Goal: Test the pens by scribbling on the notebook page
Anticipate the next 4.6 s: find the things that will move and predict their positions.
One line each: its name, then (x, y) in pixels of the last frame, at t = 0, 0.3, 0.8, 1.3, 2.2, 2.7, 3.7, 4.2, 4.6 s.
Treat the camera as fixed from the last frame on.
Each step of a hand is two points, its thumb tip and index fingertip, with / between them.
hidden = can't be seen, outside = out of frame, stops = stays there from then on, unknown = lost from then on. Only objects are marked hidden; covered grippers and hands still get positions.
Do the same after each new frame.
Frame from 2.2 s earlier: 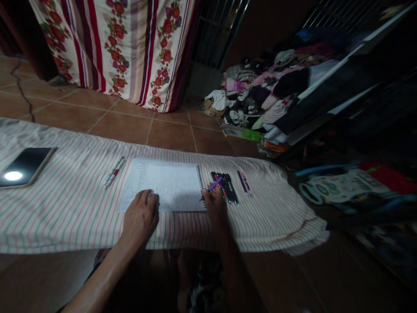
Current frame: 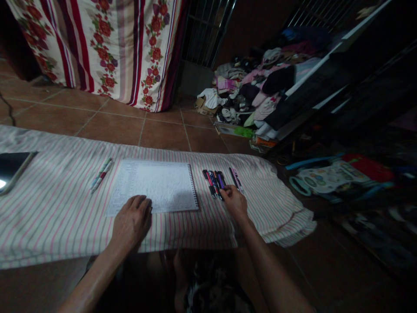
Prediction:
purple pen: (222, 183) (216, 182) (210, 185) stops
white pen with red label: (101, 178) (101, 178) (101, 178) (101, 178) (101, 178) (101, 175) (111, 171) (158, 182) (138, 186)
left hand: (149, 208)/(152, 203) (148, 208)/(151, 203) (148, 208)/(151, 205) (148, 209)/(151, 205) (95, 192)/(97, 184) (94, 192)/(102, 184) (103, 185)/(104, 188) (138, 193)/(141, 198) (145, 190)/(143, 190)
right hand: (222, 190)/(224, 189) (216, 189)/(219, 188) (209, 192)/(211, 190) (210, 192)/(211, 192) (145, 199)/(148, 200) (134, 208)/(135, 212) (141, 196)/(142, 196) (151, 188)/(148, 187) (149, 195)/(150, 193)

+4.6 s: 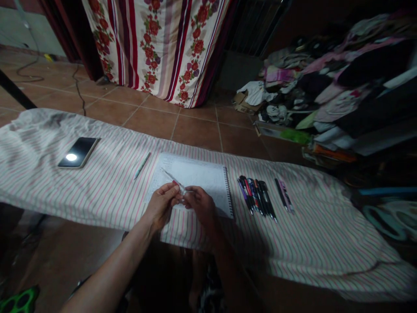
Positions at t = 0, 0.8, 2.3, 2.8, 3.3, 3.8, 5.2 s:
right hand: (185, 194)/(185, 191) (201, 186)/(199, 187) (199, 187)/(199, 181) (200, 187)/(200, 182) (201, 186)/(201, 188) (202, 187)/(201, 184) (208, 185)/(208, 183)

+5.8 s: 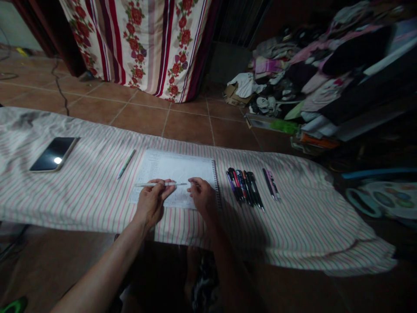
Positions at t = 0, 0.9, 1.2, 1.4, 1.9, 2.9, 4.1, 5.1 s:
white pen with red label: (158, 184) (156, 184) (157, 186) (157, 185) (154, 185) (159, 188) (158, 187) (138, 181)
left hand: (165, 181)/(163, 184) (164, 183)/(164, 183) (166, 182)/(165, 180) (164, 182)/(165, 180) (160, 179)/(162, 176) (169, 183)/(171, 183) (167, 184)/(169, 183) (145, 179)/(146, 176)
right hand: (193, 185)/(188, 181) (189, 184)/(185, 184) (186, 185)/(183, 185) (185, 186)/(180, 186) (186, 186)/(181, 186) (193, 187)/(186, 183) (193, 187)/(191, 183) (194, 181)/(189, 182)

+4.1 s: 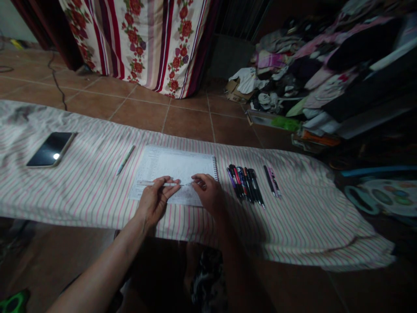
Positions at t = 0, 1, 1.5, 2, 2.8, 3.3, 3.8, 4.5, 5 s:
white pen with red label: (158, 183) (138, 177) (134, 179) (142, 184) (149, 182) (149, 186) (146, 195) (146, 192) (152, 186)
thin white ink refill: (187, 183) (180, 177) (172, 180) (172, 178) (171, 184) (168, 185) (167, 180) (180, 162) (192, 164)
left hand: (167, 180)/(169, 179) (145, 175)/(146, 172) (145, 179)/(145, 177) (154, 184)/(152, 185) (159, 179)/(157, 184) (162, 203)/(162, 187) (148, 197)/(153, 193) (147, 196)/(151, 191) (151, 190)/(154, 183)
right hand: (194, 183)/(191, 179) (195, 178)/(190, 179) (183, 177)/(179, 178) (184, 175)/(180, 173) (168, 185)/(164, 184) (172, 187)/(169, 185) (177, 181)/(174, 177) (185, 171)/(182, 168) (204, 163)/(196, 160)

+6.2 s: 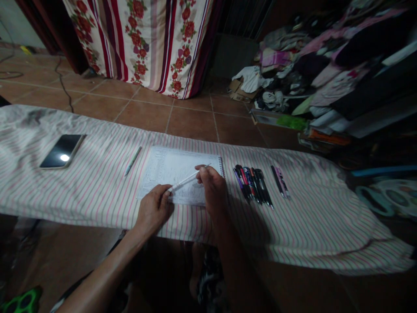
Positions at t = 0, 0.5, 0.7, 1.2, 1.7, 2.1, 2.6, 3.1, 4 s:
right hand: (202, 168)/(195, 170) (191, 173)/(185, 175) (182, 177)/(176, 179) (184, 176)/(178, 174) (193, 176)/(191, 170) (199, 183)/(197, 181) (194, 186)/(192, 184) (198, 188)/(191, 183) (198, 181)/(195, 181)

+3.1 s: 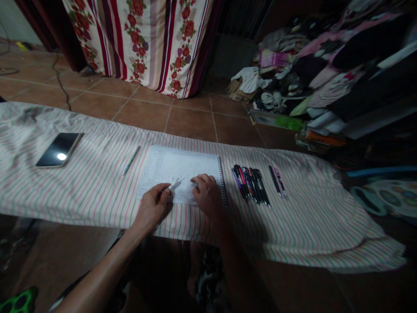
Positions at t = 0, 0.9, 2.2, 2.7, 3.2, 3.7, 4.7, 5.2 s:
white pen with red label: (171, 188) (172, 189) (176, 189) stops
left hand: (170, 189)/(171, 187) (171, 192)/(173, 189) (176, 192)/(177, 189) (177, 192)/(179, 189) stops
right hand: (197, 187)/(190, 182) (196, 180)/(194, 180) (200, 175)/(199, 171) (196, 176)/(194, 174) (193, 178)/(190, 175) (191, 179)/(189, 177) (189, 181)/(186, 178) (188, 183)/(185, 179)

